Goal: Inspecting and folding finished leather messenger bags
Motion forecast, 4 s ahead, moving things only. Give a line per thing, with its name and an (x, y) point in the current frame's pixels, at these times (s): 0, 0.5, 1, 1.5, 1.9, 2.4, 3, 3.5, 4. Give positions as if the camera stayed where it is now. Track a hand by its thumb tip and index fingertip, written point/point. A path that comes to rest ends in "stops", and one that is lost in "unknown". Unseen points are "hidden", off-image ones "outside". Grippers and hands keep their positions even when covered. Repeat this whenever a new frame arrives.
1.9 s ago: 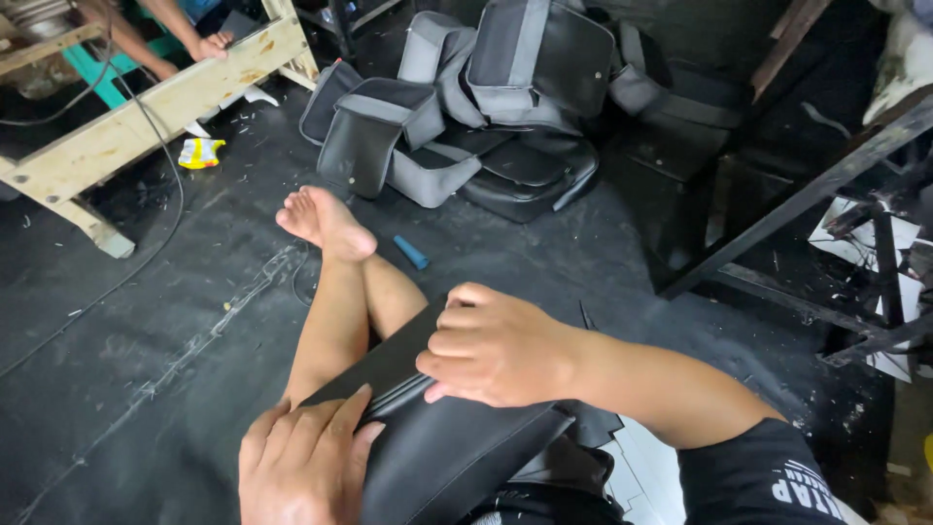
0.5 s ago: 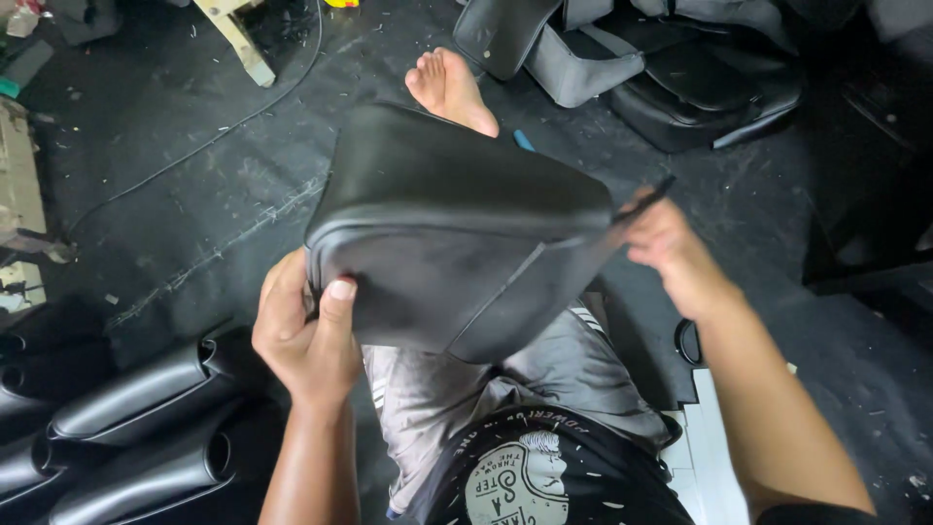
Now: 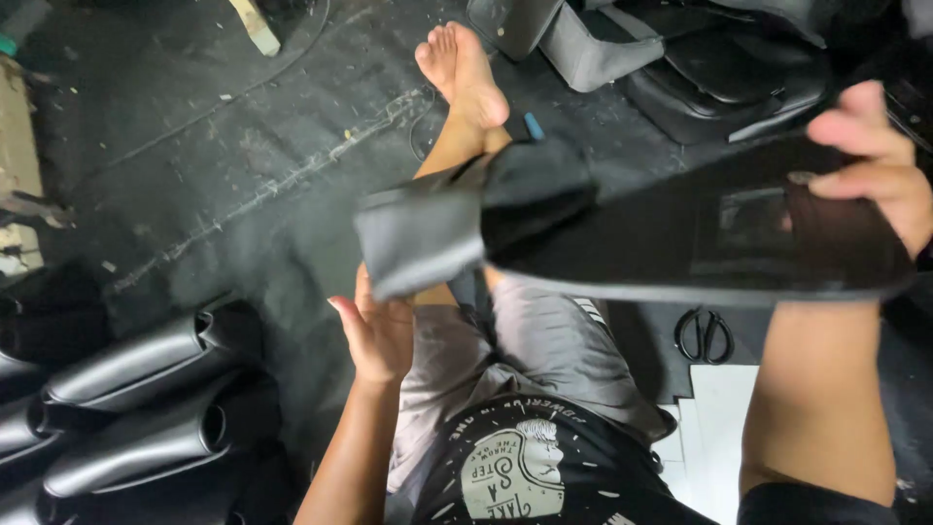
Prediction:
black leather messenger bag: (510, 226) (569, 270) (577, 265) (497, 263) (524, 272) (512, 292) (504, 289) (508, 308) (517, 342)
left hand: (330, 301)/(387, 244) (440, 276)/(448, 267) (463, 278)/(447, 248) (387, 354)/(407, 339) (381, 335)/(381, 348) (437, 269)/(422, 275) (440, 353)/(414, 314) (493, 403)/(497, 390) (492, 422)/(505, 410)
right hand: (780, 183)/(832, 192) (710, 260)/(718, 252) (769, 247)/(770, 243) (612, 114)/(600, 128) (605, 218)/(601, 212) (579, 249)/(604, 258) (572, 313)/(615, 297) (553, 406)/(567, 396) (571, 420)/(552, 407)

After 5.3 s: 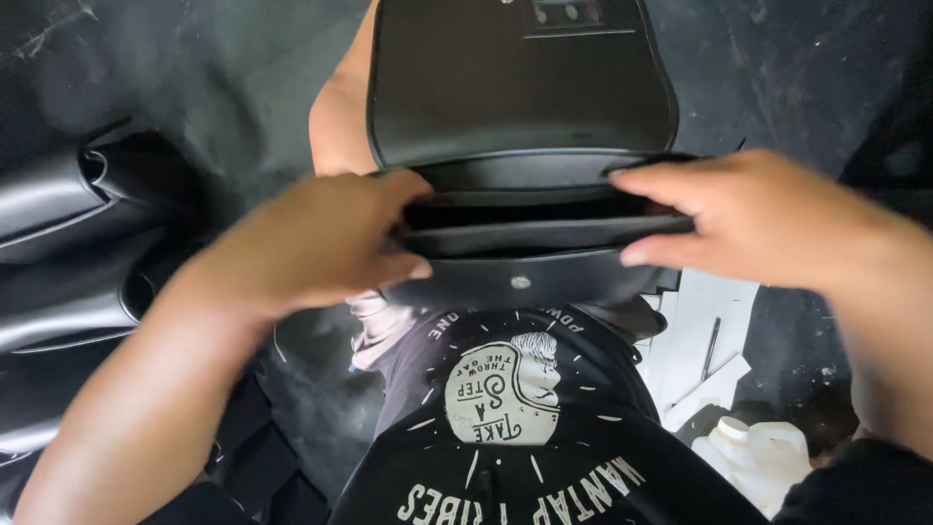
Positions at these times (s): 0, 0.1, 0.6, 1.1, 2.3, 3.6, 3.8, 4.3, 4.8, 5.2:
black leather messenger bag: (525, 197) (524, 219) (519, 180) (526, 162) (535, 153) (540, 157) (538, 160) (536, 159) (552, 148) (551, 132)
left hand: (407, 272)/(420, 193) (399, 247)/(399, 209) (367, 161)/(358, 134) (338, 144)/(371, 104) (486, 188)/(480, 149) (523, 187)/(534, 125) (535, 181)/(527, 157) (562, 182)/(551, 180) (507, 160)/(507, 123) (530, 225)/(508, 105)
right hand: (643, 259)/(626, 182) (677, 223)/(669, 161) (653, 161)/(660, 127) (699, 112)/(665, 107) (613, 201)/(617, 155) (587, 194)/(601, 146) (582, 189)/(597, 170) (581, 201)/(596, 184) (631, 167)/(640, 148) (668, 112)/(666, 95)

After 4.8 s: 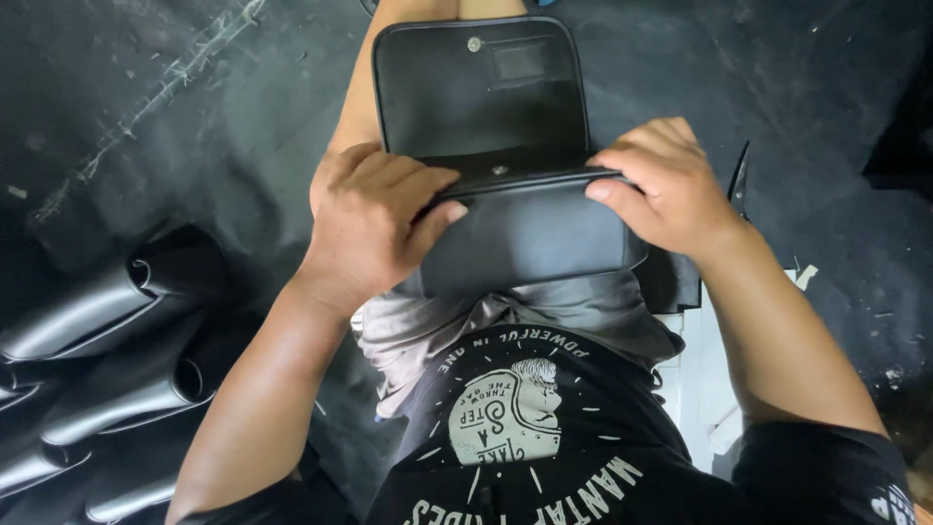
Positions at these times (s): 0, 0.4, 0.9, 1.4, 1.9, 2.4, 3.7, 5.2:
black leather messenger bag: (503, 187) (509, 167) (501, 129) (497, 126) (515, 204) (514, 221) (475, 206) (473, 201)
left hand: (457, 207)/(450, 174) (475, 270)/(439, 164) (479, 209)/(498, 170) (469, 204)/(462, 167) (384, 204)/(363, 170) (376, 190)/(375, 176) (286, 174)/(313, 160) (236, 90)/(256, 45)
right hand: (588, 189)/(594, 170) (616, 131)/(613, 115) (528, 206)/(540, 161) (524, 193)/(550, 165) (686, 156)/(661, 141) (697, 130)/(632, 120) (676, 54)/(642, 6) (752, 9)/outside

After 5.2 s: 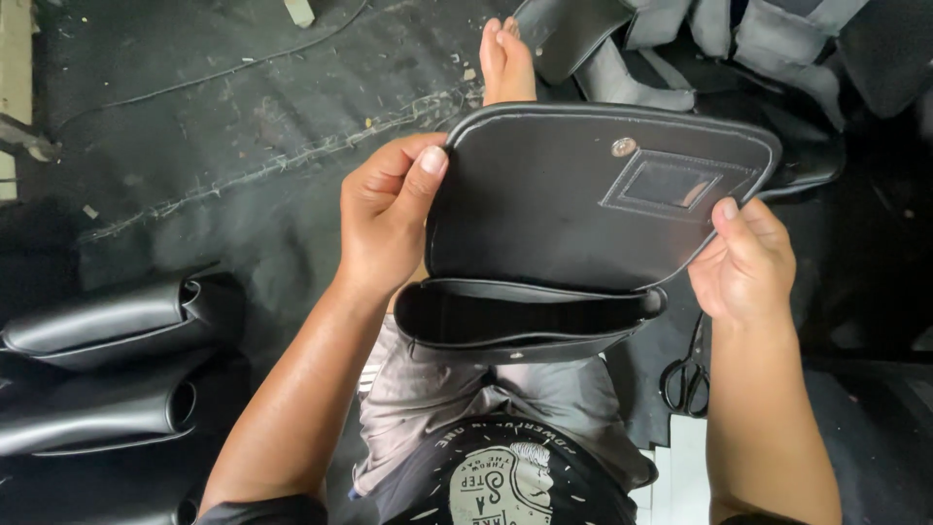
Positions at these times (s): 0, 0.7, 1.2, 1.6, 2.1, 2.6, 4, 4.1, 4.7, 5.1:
black leather messenger bag: (539, 277) (542, 283) (557, 280) (521, 288) (511, 285) (512, 292) (503, 292) (496, 294) (523, 258) (510, 252)
left hand: (436, 161)/(452, 144) (475, 148)/(495, 170) (478, 173)/(508, 169) (416, 198)/(443, 195) (396, 272)/(407, 248) (394, 293)/(409, 259) (359, 256)/(372, 230) (377, 260)/(387, 232) (329, 193)/(354, 177) (338, 268)/(397, 234)
right hand: (728, 211)/(708, 185) (733, 238)/(705, 212) (745, 243)/(723, 226) (617, 287)/(622, 267) (620, 292)/(614, 267) (641, 305)/(617, 282) (652, 291)/(680, 242) (695, 276)/(710, 216) (702, 246)/(695, 223) (714, 232)/(707, 210)

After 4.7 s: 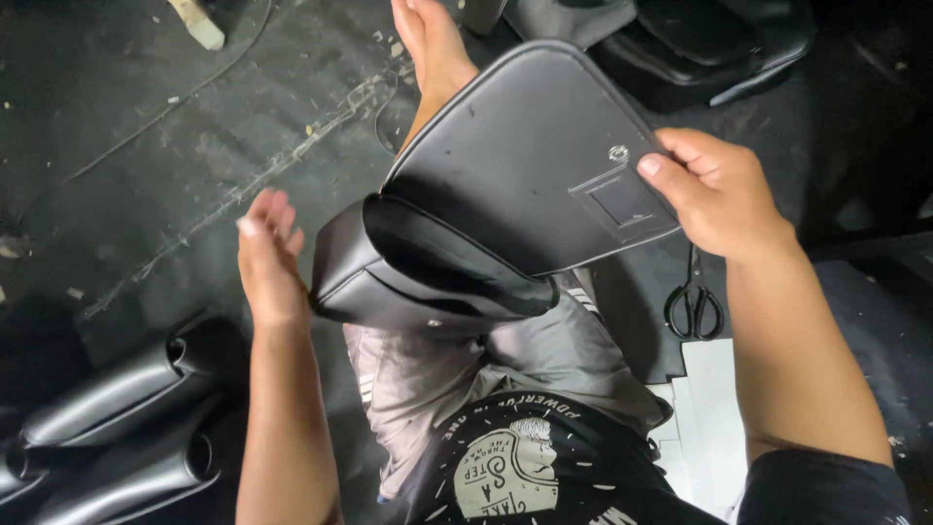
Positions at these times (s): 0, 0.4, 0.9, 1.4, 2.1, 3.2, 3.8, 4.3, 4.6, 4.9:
black leather messenger bag: (474, 233) (462, 230) (466, 217) (455, 213) (435, 200) (448, 277) (444, 279) stops
left hand: (251, 226)/(282, 198) (301, 291)/(355, 239) (371, 253)/(392, 235) (388, 281)/(383, 269) (433, 273)/(356, 223) (476, 326)/(486, 263) (493, 300)/(486, 275) (489, 292)/(480, 269) (487, 284)/(477, 268) (489, 288)/(475, 260)
right hand: (653, 171)/(641, 148) (662, 152)/(650, 130) (602, 170)/(588, 143) (533, 176)/(528, 160) (564, 179)/(562, 159) (585, 273)/(573, 210) (517, 291)/(512, 274) (503, 284)/(503, 261) (493, 276)/(487, 261) (501, 271)/(493, 260)

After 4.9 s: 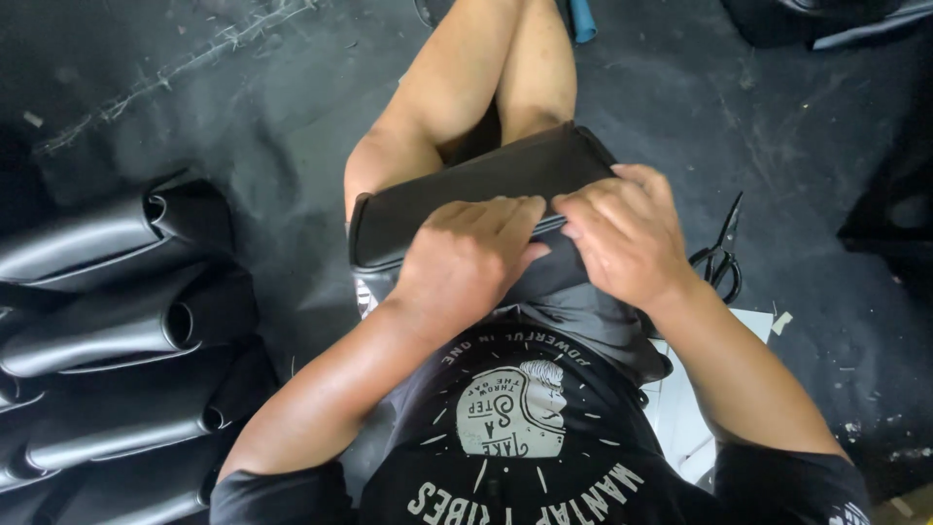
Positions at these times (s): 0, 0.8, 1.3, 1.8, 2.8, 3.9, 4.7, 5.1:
black leather messenger bag: (488, 216) (513, 213) (511, 178) (517, 213) (483, 168) (486, 191) (487, 205) (488, 205)
left hand: (550, 238)/(541, 201) (355, 230)/(354, 208) (338, 246)/(328, 167) (407, 251)/(370, 191) (415, 193)/(343, 161) (395, 203)/(417, 184) (406, 209)/(424, 198) (394, 235)/(417, 212)
right hand: (566, 219)/(556, 203) (678, 159)/(648, 156) (796, 187)/(696, 111) (683, 159)/(678, 106) (622, 159)/(626, 125) (560, 184)/(554, 165) (543, 191)/(530, 174) (566, 198)/(546, 179)

